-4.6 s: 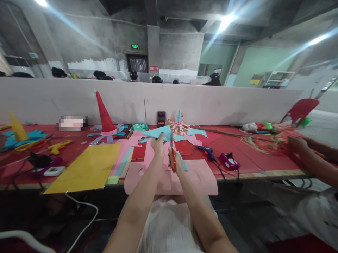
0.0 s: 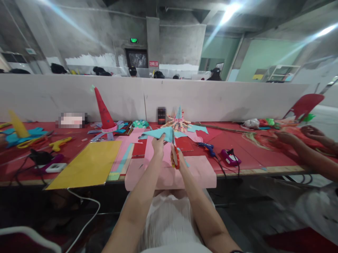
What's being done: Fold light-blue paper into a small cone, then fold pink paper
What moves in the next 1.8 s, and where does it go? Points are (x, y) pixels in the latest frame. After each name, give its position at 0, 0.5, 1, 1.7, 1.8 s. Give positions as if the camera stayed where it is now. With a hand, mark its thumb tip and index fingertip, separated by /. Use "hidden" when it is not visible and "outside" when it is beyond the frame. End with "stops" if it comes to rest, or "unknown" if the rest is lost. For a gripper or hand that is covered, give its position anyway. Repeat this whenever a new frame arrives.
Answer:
light-blue paper cone: (162, 134) (162, 134) (156, 139) stops
red and yellow scissors: hidden (176, 151) (183, 149) (188, 152) (187, 152)
left hand: (165, 134)/(163, 133) (165, 134)/(163, 133) (159, 139)/(157, 138) (156, 142)/(157, 142) (156, 142)/(157, 142)

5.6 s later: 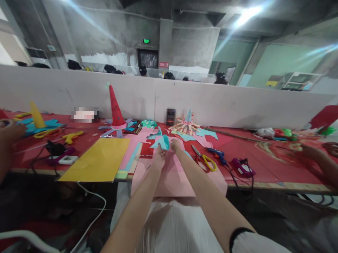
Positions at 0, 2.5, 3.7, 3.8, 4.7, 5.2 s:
light-blue paper cone: (161, 143) (162, 142) hidden hidden (176, 145) (172, 145)
right hand: (171, 143)/(170, 142) (176, 149)/(176, 149) (169, 158)/(167, 159) (169, 149)/(168, 152) (180, 149)/(179, 147) (178, 151)/(176, 144)

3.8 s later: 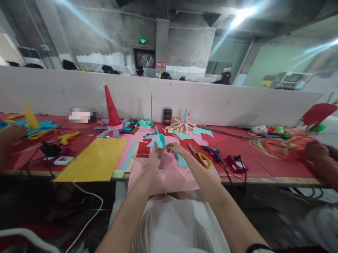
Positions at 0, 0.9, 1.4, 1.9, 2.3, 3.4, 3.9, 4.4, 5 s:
light-blue paper cone: hidden (172, 143) (168, 144) (168, 145) (169, 145) (169, 143) (167, 141) (174, 147) (175, 151)
right hand: (166, 148)/(165, 151) (177, 147)/(175, 146) (174, 149)/(173, 142) (174, 151)/(171, 150) (172, 152)/(169, 151) (173, 150)/(172, 149) (172, 150)/(171, 146) (180, 143)/(174, 143) (174, 146)/(173, 145)

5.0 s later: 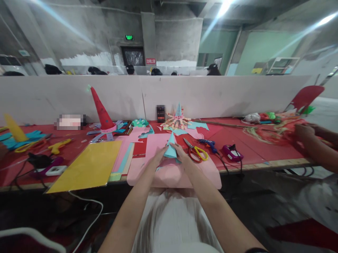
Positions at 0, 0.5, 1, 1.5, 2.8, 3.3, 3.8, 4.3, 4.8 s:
light-blue paper cone: (171, 148) (172, 150) (172, 152) (171, 155) stops
left hand: (169, 145)/(171, 146) (172, 148)/(173, 146) (172, 149)/(172, 145) (172, 150)/(175, 148) (171, 155)/(172, 150) (169, 149)/(172, 148) unknown
right hand: (170, 144)/(168, 142) (172, 141)/(169, 141) (170, 145)/(167, 145) (173, 141)/(169, 143) stops

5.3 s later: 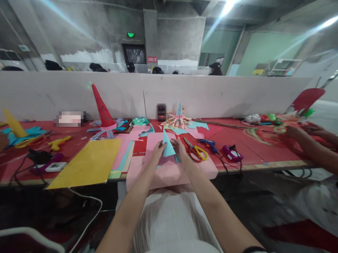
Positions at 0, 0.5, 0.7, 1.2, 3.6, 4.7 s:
light-blue paper cone: (167, 145) (162, 139) (165, 141) hidden (161, 123) (160, 120)
left hand: (167, 143)/(165, 141) (162, 143)/(159, 137) (164, 143)/(162, 138) (163, 144)/(161, 137) (166, 158)/(169, 152) (166, 158)/(170, 152)
right hand: (178, 137)/(171, 139) (164, 149)/(163, 141) (163, 150)/(163, 144) unknown

